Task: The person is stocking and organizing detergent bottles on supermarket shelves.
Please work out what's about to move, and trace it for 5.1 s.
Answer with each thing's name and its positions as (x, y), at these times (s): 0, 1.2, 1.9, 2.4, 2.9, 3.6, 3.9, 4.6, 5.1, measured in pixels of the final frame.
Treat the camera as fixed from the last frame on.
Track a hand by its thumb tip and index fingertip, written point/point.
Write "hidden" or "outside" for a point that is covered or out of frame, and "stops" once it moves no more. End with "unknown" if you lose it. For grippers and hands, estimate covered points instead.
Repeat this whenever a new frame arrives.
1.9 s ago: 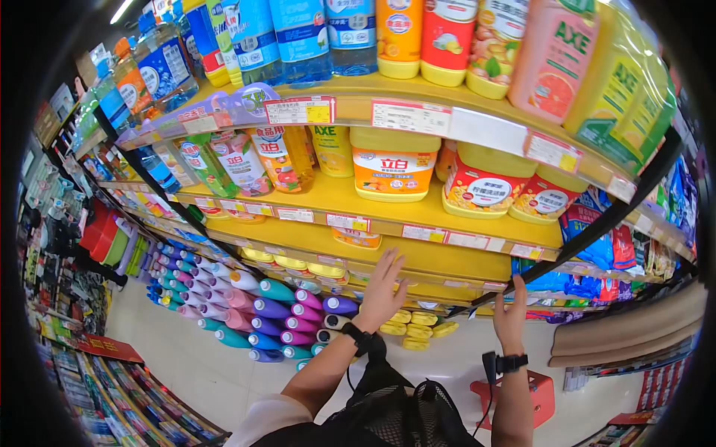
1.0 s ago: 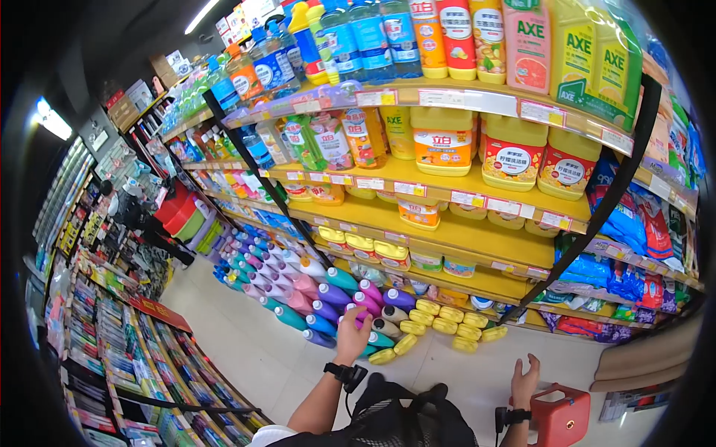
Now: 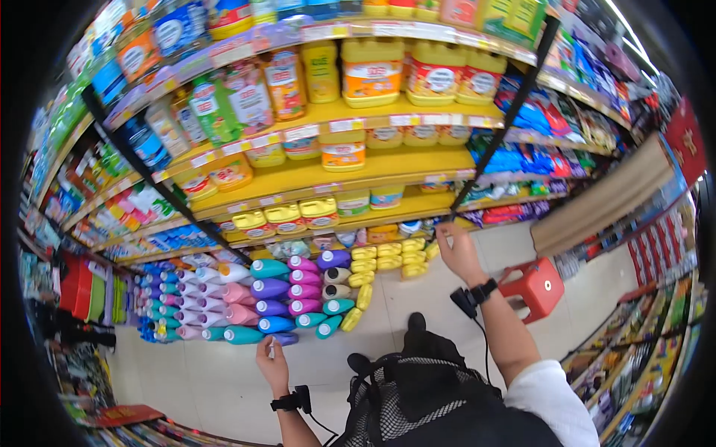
left hand: (276, 342)/(271, 338) (389, 165)/(383, 161) (358, 114)/(350, 108) (368, 120)/(360, 108) (426, 100)/(419, 74) (448, 92)/(418, 71) (445, 93)/(416, 73) (436, 93)/(410, 74) (420, 126)/(413, 106)
right hand: (441, 234)/(440, 229) (518, 167)/(516, 163) (510, 74)/(509, 66) (484, 90)/(483, 82) (464, 93)/(463, 85) (484, 105)/(484, 106) (487, 110)/(487, 111) (486, 111)/(486, 110) (485, 111)/(484, 105)

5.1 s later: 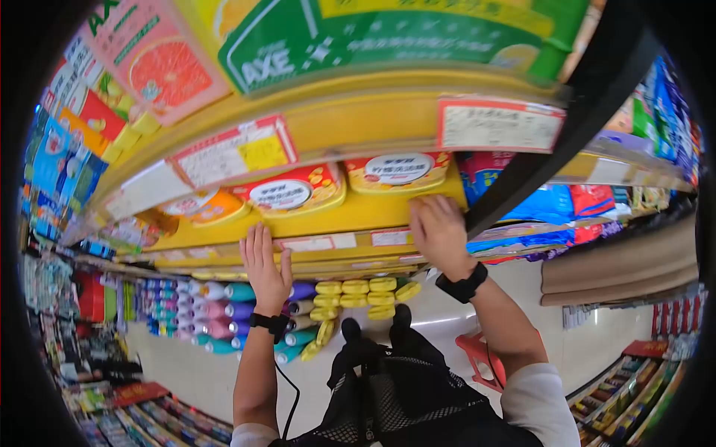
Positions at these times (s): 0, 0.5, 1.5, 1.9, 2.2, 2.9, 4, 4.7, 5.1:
left hand: (286, 251)/(265, 227) (283, 327)/(274, 312) (257, 397)/(254, 393) (268, 402)/(262, 395) (297, 422)/(292, 413) outside/(340, 441) (190, 291)/(189, 291) (211, 254)/(202, 245) (207, 232)/(201, 222)
right hand: (415, 215)/(414, 205) (411, 220)/(410, 210) (316, 362)/(315, 355) (301, 406)/(300, 402) (375, 421)/(374, 417) (359, 442)/(358, 437) (173, 281)/(174, 273) (140, 252)/(133, 248) (133, 240)/(125, 237)

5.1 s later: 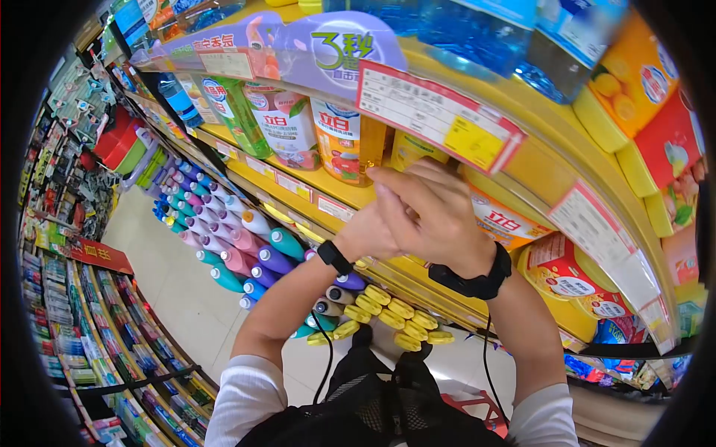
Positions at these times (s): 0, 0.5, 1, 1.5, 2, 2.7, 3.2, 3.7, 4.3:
left hand: (421, 226)/(428, 212) (407, 238)/(413, 211) (418, 228)/(417, 193) (405, 219)/(402, 194) (402, 221)/(399, 195) (391, 226)/(395, 209) (391, 226)/(395, 212) stops
right hand: (388, 187)/(380, 172) (237, 184)/(227, 170) (238, 156)/(241, 155) (227, 127)/(229, 123) (223, 116)/(229, 119) (221, 113)/(223, 113) (240, 134)/(245, 129) (239, 139)/(245, 127) (253, 129)/(250, 105)

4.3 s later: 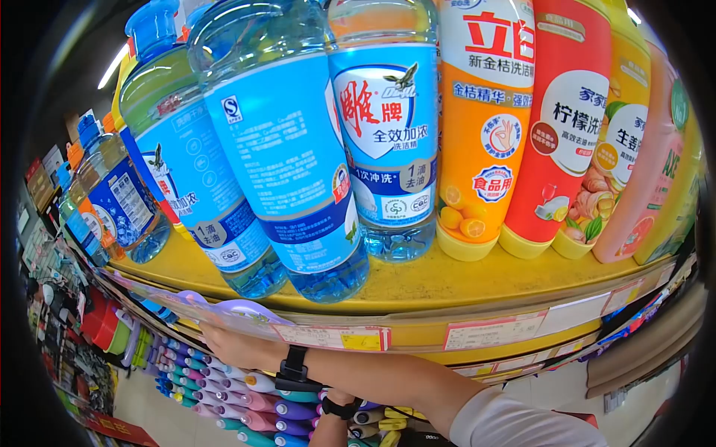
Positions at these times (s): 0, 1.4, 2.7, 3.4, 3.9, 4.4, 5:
left hand: (366, 362)/(364, 350) (366, 358)/(365, 348) (361, 345)/(359, 337) (415, 376)/(414, 371) (454, 379)/(440, 368) (523, 377)/(524, 359) (520, 378)/(522, 357)
right hand: (225, 336)/(213, 318) (213, 340)/(208, 327) (312, 391)/(309, 385) (553, 361)/(560, 349) (569, 359)/(574, 345) (581, 356)/(587, 340) (627, 307)/(635, 286)

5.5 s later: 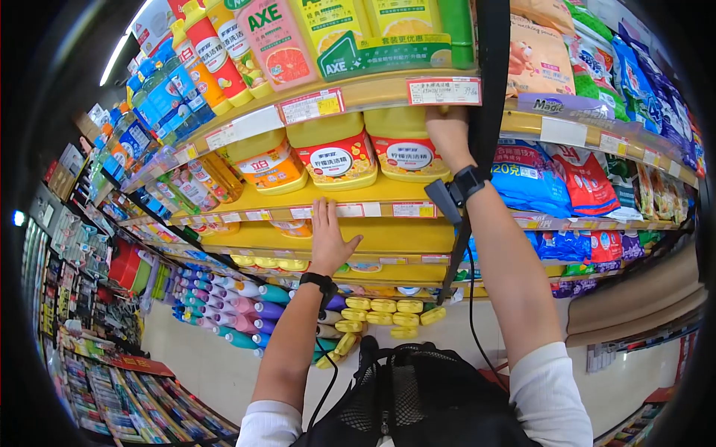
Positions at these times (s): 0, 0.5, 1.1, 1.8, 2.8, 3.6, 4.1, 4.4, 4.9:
yellow detergent jug with red label: (407, 145) (397, 178) (407, 213) (371, 279) (410, 233) (415, 228) (435, 230) stops
left hand: (358, 237)/(332, 200) (360, 220)/(346, 203) (375, 205)/(387, 206) (340, 274)/(355, 276) (398, 218)/(414, 226) (400, 210)/(409, 218) (407, 221)/(411, 229) (357, 211)/(365, 217) (327, 165)/(320, 145)
right hand: (428, 98)/(436, 85) (428, 162)/(431, 158) (421, 238)/(442, 206) (384, 309)/(398, 271) (439, 238)/(444, 225) (430, 227)/(438, 220) (421, 250)/(418, 247) (377, 205)/(372, 202) (335, 152)/(364, 111)

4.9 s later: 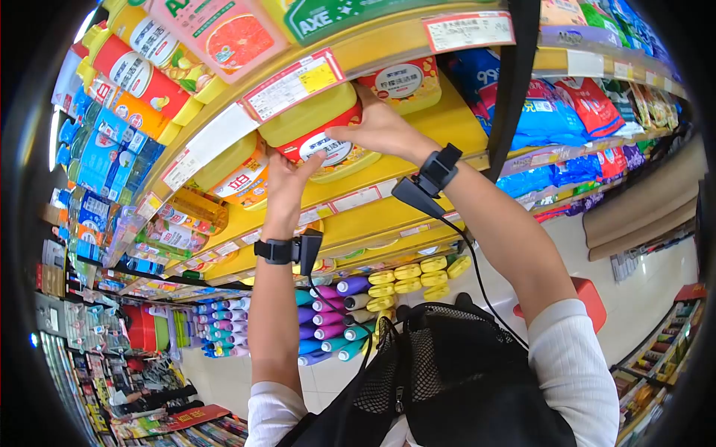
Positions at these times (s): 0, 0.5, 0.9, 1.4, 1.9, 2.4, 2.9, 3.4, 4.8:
yellow detergent jug with red label: (319, 134) (350, 231) (383, 260) (385, 211) (385, 208) (395, 201) (395, 201) (395, 201) hidden
yellow detergent jug with red label: (401, 85) (401, 85) (401, 85) (401, 85) (401, 85) (401, 85) (401, 85) (399, 87) (411, 185)
left hand: (323, 155)/(305, 134) (327, 230)/(310, 198) (374, 269)/(361, 242) (383, 228)/(375, 213) (390, 212)/(385, 205) (390, 216)/(380, 206) (410, 197)/(415, 180) (372, 230)/(362, 207) (367, 226)/(391, 198)
right hand: (330, 136)/(347, 77) (384, 244)/(389, 193) (413, 268)/(414, 232) (410, 220)/(415, 189) (403, 206)/(405, 196) (425, 237)/(428, 234) (424, 125)/(424, 122) (409, 38)/(412, 28) (450, 237)/(455, 196)

